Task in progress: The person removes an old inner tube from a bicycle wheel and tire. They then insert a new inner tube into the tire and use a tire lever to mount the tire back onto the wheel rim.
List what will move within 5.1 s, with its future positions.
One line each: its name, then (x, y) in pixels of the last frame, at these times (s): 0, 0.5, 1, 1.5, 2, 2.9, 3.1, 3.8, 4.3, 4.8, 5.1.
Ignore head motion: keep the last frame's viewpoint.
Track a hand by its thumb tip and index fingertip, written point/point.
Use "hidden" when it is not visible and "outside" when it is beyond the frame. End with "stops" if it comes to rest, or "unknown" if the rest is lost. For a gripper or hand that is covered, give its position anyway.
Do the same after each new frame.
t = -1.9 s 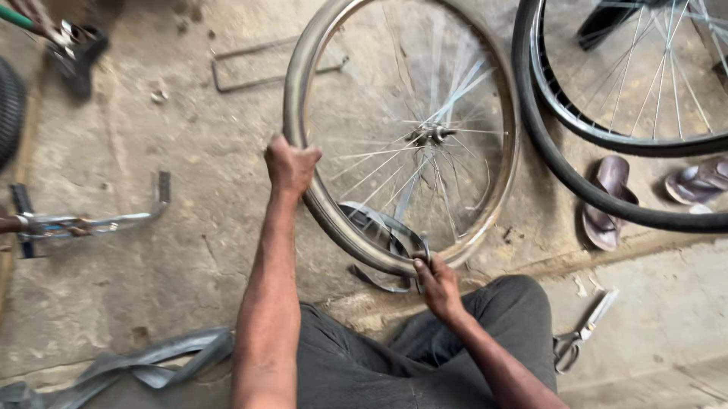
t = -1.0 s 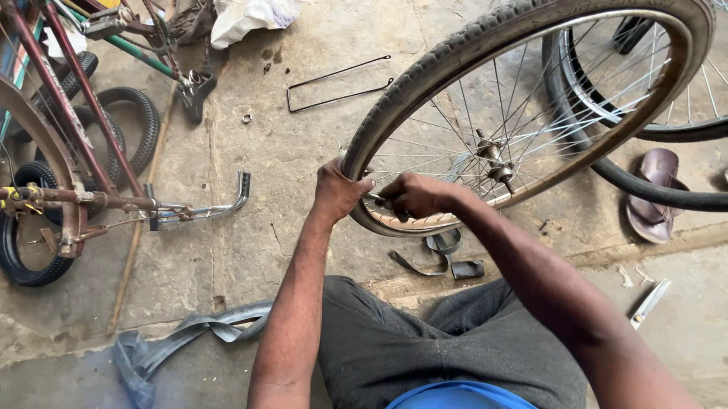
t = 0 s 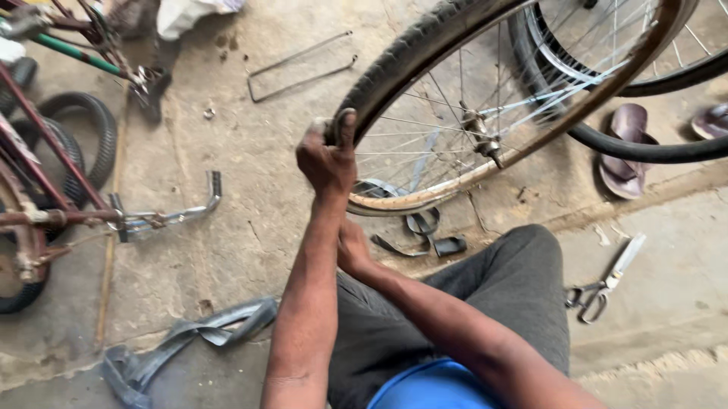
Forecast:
bicycle wheel with rusty rim and worn tire: (495, 102) (489, 95) (482, 100) (497, 98) (496, 107) (500, 101) (510, 104) (506, 103) (499, 100) (503, 110) (517, 107)
metal tire lever: (353, 196) (363, 191) (353, 202) (365, 200) (375, 199) (356, 209) (362, 206) (384, 196) (375, 193) (366, 208) (369, 214)
left hand: (354, 112)/(337, 134) (348, 124)/(331, 139) (340, 126)/(331, 145) (346, 139)/(345, 152) (343, 143)/(338, 152) (353, 132)/(342, 150) (382, 139)/(363, 153) (353, 152)/(352, 160) (350, 152)/(354, 155) (358, 138)/(358, 152) (364, 162)/(365, 165)
right hand: (327, 232)/(327, 232) (375, 202)/(370, 197) (366, 215)/(360, 218) (326, 218)/(327, 217) (394, 219)/(390, 219) (352, 224)/(351, 227) (328, 221)/(326, 224) (402, 211)/(399, 210) (399, 187)/(407, 199) (359, 216)/(359, 220) (342, 218)/(342, 222)

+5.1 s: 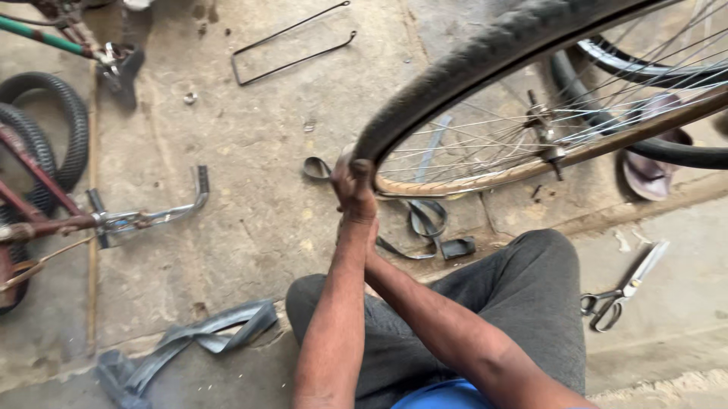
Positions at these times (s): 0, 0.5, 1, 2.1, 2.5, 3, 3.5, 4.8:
bicycle wheel with rusty rim and worn tire: (540, 97) (558, 96) (544, 97) (523, 102) (532, 116) (530, 127) (538, 131) (530, 109)
metal tire lever: (372, 215) (378, 229) (380, 191) (378, 209) (374, 200) (376, 208) (384, 210) (395, 216)
left hand: (362, 167)/(364, 166) (394, 130)/(368, 144) (378, 154)/(358, 149) (365, 180)/(356, 176) (368, 184)/(356, 165) (374, 189)/(360, 171) (385, 193)/(370, 175) (348, 180)/(351, 177)
right hand: (343, 217)/(344, 221) (379, 239)/(376, 224) (397, 194)/(392, 193) (398, 206)/(401, 203) (403, 203)/(389, 194) (405, 215)/(386, 199) (397, 210)/(392, 203) (416, 230)/(406, 220)

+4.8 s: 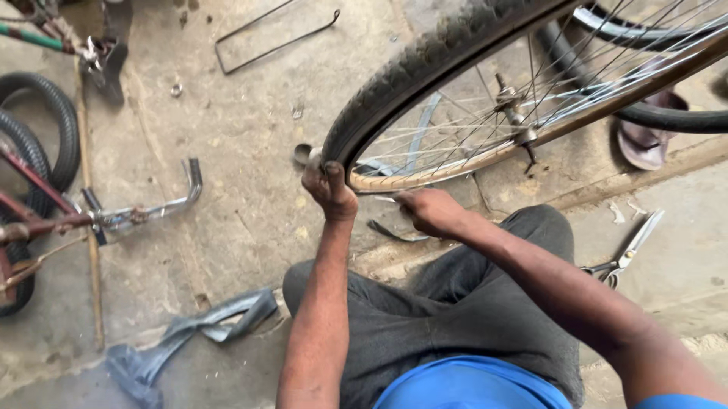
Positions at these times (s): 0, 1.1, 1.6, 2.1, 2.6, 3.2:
bicycle wheel with rusty rim and worn tire: (512, 85) (515, 84) (508, 88) (511, 94) (504, 95) (518, 121)
metal tire lever: (383, 199) hidden (401, 189) hidden hidden hidden
left hand: (328, 165)/(334, 162) (353, 156)/(346, 162) (348, 169)/(346, 168) (355, 175)/(350, 173) (352, 171)/(349, 167) (372, 180)/(358, 171)
right hand: (404, 212)/(395, 203) (361, 213)/(361, 212) (416, 202)/(413, 209) (405, 196)/(411, 196) (398, 200)/(404, 201) (337, 207)/(335, 204)

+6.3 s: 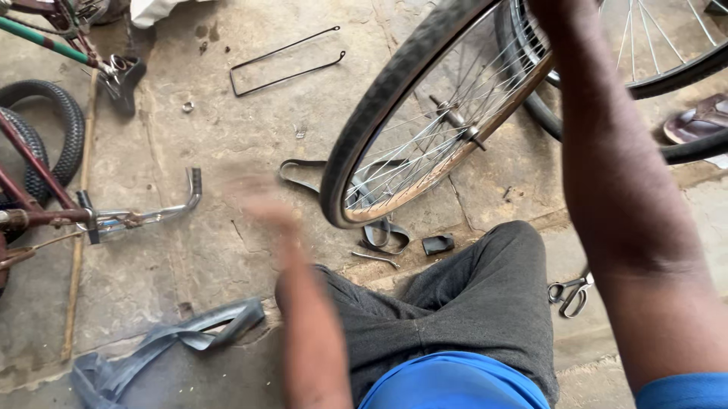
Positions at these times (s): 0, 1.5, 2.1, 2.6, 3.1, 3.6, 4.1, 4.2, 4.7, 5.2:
bicycle wheel with rusty rim and worn tire: (444, 111) (491, 67) (471, 90) (461, 117) (466, 91) (474, 91) (485, 80) (487, 78) (492, 82) (488, 85)
small valve nut: hidden (512, 184) (426, 222) (403, 200) hidden hidden hidden hidden hidden hidden
left hand: (199, 191)/(212, 167) (422, 134)/(397, 141) (400, 166)/(378, 167) (367, 208)/(363, 204) (397, 215)/(377, 217) (399, 224)/(381, 221) (408, 233)/(389, 229) (409, 237)/(390, 231) (416, 241)/(403, 231) (411, 240)/(395, 232)
right hand: (508, 5)/(511, 9) (515, 185)/(511, 181) (438, 221)/(428, 214) (406, 199)/(398, 199) (389, 209)/(387, 208) (391, 212)/(383, 215) (397, 212)/(392, 216) (399, 214)/(395, 219) (398, 218)/(390, 221) (416, 237)/(401, 217)

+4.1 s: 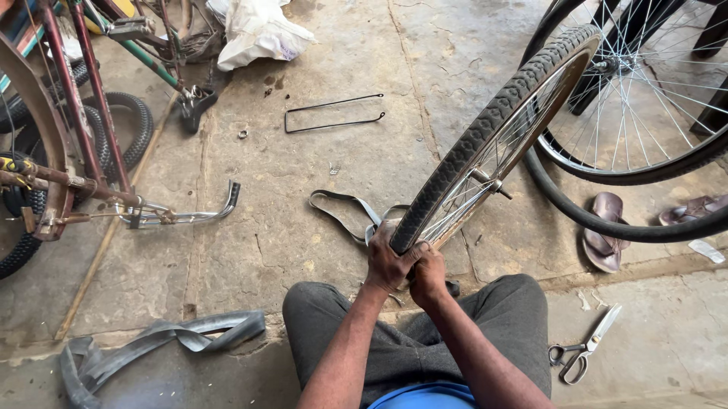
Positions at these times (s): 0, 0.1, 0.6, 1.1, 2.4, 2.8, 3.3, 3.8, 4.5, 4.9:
bicycle wheel with rusty rim and worn tire: (495, 142) (496, 140) (500, 141) (496, 137) (490, 149) (494, 142) (488, 146) (481, 145) (488, 141) (492, 123)
left hand: (427, 242)/(410, 245) (428, 243)/(410, 245) (434, 246)/(423, 243) (429, 247)/(414, 248) (426, 247)/(414, 236) (424, 249)/(413, 237) (428, 249)/(417, 240) (427, 245)/(412, 233) (447, 199)/(430, 203) (445, 188)/(430, 190)
right hand: (415, 245)/(411, 248) (416, 247)/(412, 251) (416, 248)/(409, 249) (431, 257)/(420, 243) (435, 246)/(436, 225) (437, 255)/(443, 229) (440, 251)/(442, 229) (441, 249)/(434, 231) (484, 245)/(486, 245) (473, 242)/(477, 244)

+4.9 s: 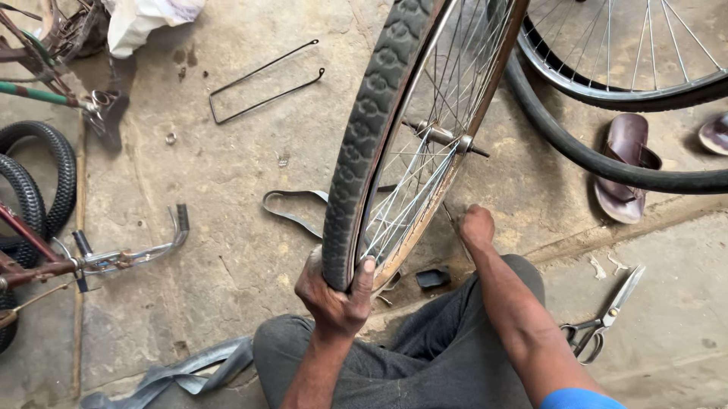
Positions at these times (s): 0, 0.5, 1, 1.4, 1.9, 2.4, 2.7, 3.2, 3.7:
bicycle wheel with rusty rim and worn tire: (421, 136) (415, 163) (406, 199) (414, 201) (418, 199) (425, 169) (426, 163) (426, 166) (429, 159)
small valve pin: (442, 234) (410, 259) (366, 293) hidden hidden hidden hidden hidden hidden
left hand: (368, 262)/(354, 259) (365, 298)/(346, 282) (355, 337)/(345, 304) (364, 349)/(352, 314) (370, 351)/(361, 319) (367, 353)/(364, 318) (366, 366)/(354, 320) (372, 360)/(355, 314) (380, 353)/(365, 316)
right hand: (460, 214)/(466, 214) (434, 251)/(435, 247) (380, 283)/(371, 272) (368, 293)/(371, 276) (376, 292)/(380, 266) (381, 285)/(377, 272) (382, 280)/(384, 271) (382, 286)/(383, 275) (387, 286)/(383, 277)

